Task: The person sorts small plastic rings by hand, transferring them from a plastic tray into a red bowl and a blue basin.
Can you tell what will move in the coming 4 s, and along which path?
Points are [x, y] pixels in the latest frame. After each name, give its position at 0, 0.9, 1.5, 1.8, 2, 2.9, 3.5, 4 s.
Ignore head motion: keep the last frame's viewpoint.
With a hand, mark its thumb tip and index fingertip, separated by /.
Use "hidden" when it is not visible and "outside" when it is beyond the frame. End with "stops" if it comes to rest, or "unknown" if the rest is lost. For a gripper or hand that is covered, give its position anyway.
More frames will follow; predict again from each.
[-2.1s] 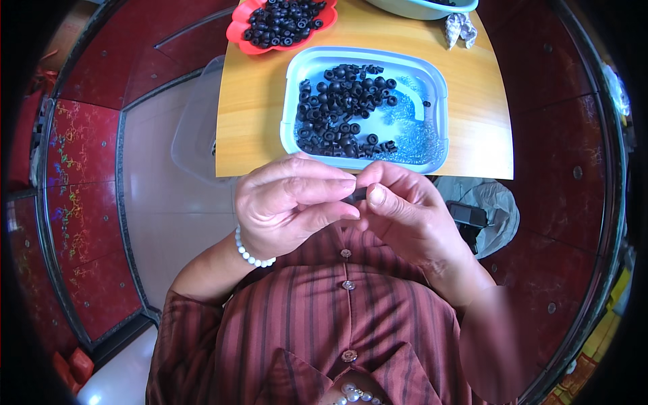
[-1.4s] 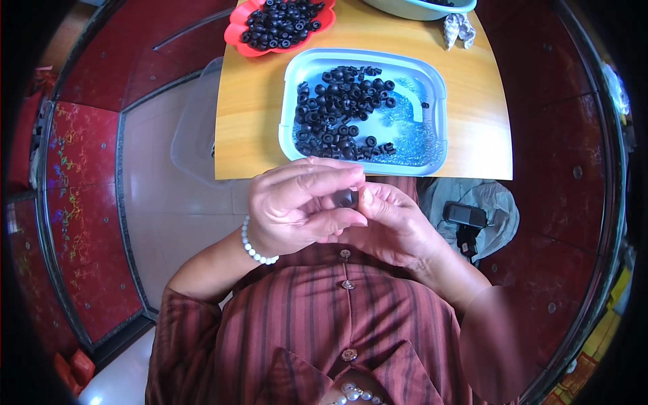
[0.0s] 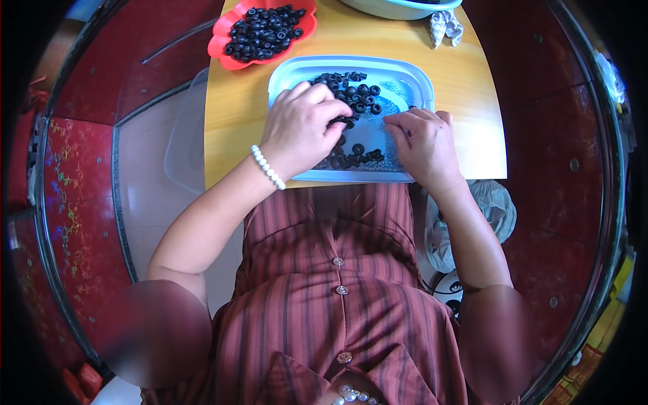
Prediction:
black plastic ring: hidden [351, 124] [328, 165] [317, 166] [329, 158] [346, 174] [320, 181] [317, 174]
left hand: [341, 123]/[346, 116] [357, 131]/[353, 122] [324, 174]/[337, 143] [306, 168]/[323, 146] [318, 159]/[332, 140] [335, 176]/[346, 157] [303, 184]/[320, 161] [300, 176]/[316, 155]
right hand: [396, 127]/[395, 120] [402, 127]/[403, 124] [390, 130]/[389, 125] [393, 116]/[386, 111] [398, 115]/[394, 109] [368, 171]/[371, 160] [364, 133]/[364, 129] [365, 118]/[366, 109]

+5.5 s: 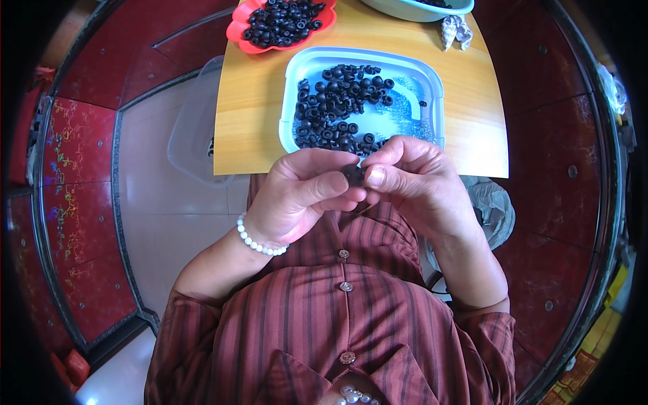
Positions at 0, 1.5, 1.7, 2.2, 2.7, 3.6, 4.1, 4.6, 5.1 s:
black plastic ring: [352, 175] [352, 209] [355, 219] [362, 234] [358, 212] [351, 220] [352, 244] [358, 212] hidden
left hand: [333, 177]/[351, 152] [341, 228]/[357, 191] [355, 240]/[364, 197] [369, 241]/[371, 208] [362, 226]/[365, 190] [359, 226]/[360, 194] [360, 258]/[365, 230] [366, 222]/[370, 191] [271, 17]/[275, 3]
right hand: [382, 168]/[377, 166] [385, 203]/[354, 186] [392, 206]/[353, 194] [391, 210]/[352, 205] [387, 201]/[370, 190] [377, 204]/[351, 198] [375, 229]/[356, 225] [377, 194]/[356, 191] [397, 125]/[396, 116]

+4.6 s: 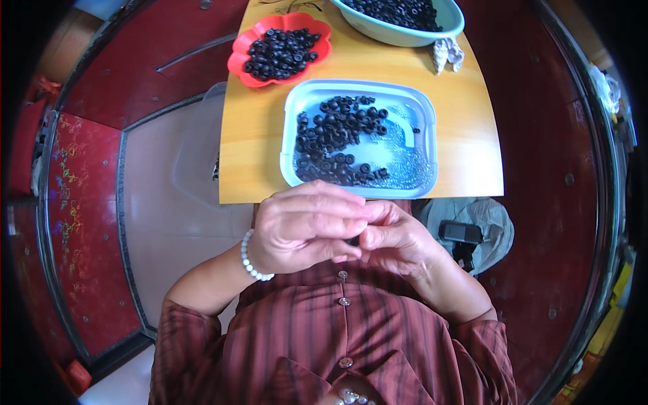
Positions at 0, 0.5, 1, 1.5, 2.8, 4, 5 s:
black plastic ring: hidden hidden hidden hidden hidden [348, 168] [351, 248]
left hand: [360, 248]/[362, 221] [269, 49]/[272, 34] [341, 139]/[346, 130] [361, 124]/[360, 116] [383, 126]/[381, 124] [337, 163]/[357, 149] [347, 251]/[351, 237]
right hand: [369, 223]/[350, 220] [391, 153]/[390, 143] [390, 143]/[390, 139] [405, 140]/[407, 137] [393, 131]/[388, 128] [390, 170]/[387, 166] [358, 244]/[361, 226]

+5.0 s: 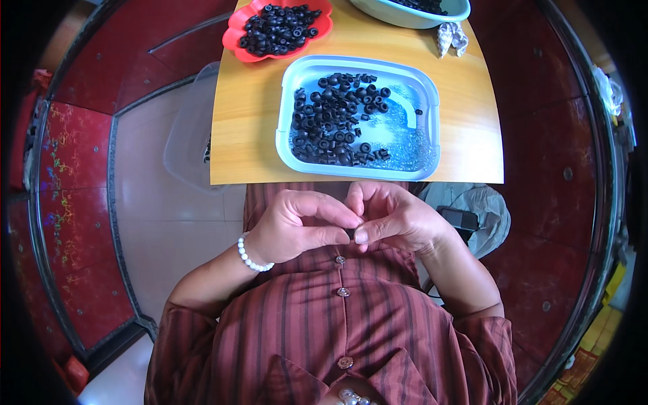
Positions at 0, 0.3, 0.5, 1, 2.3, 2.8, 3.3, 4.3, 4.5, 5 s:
black plastic ring: [351, 233] [318, 178] [320, 174] [316, 163] [331, 170] [344, 179] [346, 181] [349, 194] [351, 200] [353, 235]
small black plastic insert: hidden hidden hidden hidden [377, 149] [363, 176] [363, 180] [361, 192] [366, 200] [365, 230]
left hand: [347, 236]/[352, 221] [302, 179]/[322, 163] [303, 173]/[324, 155] [297, 157]/[321, 149] [312, 170]/[333, 151] [324, 181]/[346, 157] [326, 184]/[346, 160] [341, 200]/[351, 175] [347, 210]/[353, 181] [356, 247]/[361, 218]
right hand: [359, 229]/[362, 210] [370, 134]/[368, 132] [369, 131]/[367, 126] [390, 128]/[389, 124] [385, 145]/[380, 136] [384, 166]/[372, 171] [380, 162]/[370, 176] [377, 179]/[371, 190] [381, 185]/[360, 191] [378, 211]/[346, 214]

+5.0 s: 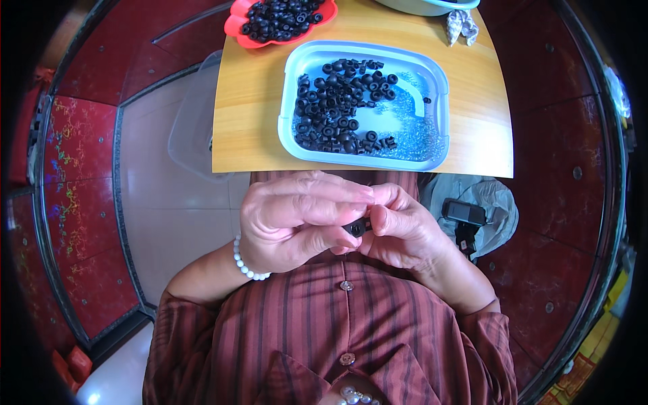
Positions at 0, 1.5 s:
black plastic ring: [354, 228] [352, 210]
small black plastic insert: [368, 223] [367, 206]
left hand: [357, 240]/[363, 210] [358, 222]/[355, 189]
right hand: [382, 203]/[348, 205] [385, 200]/[372, 193]

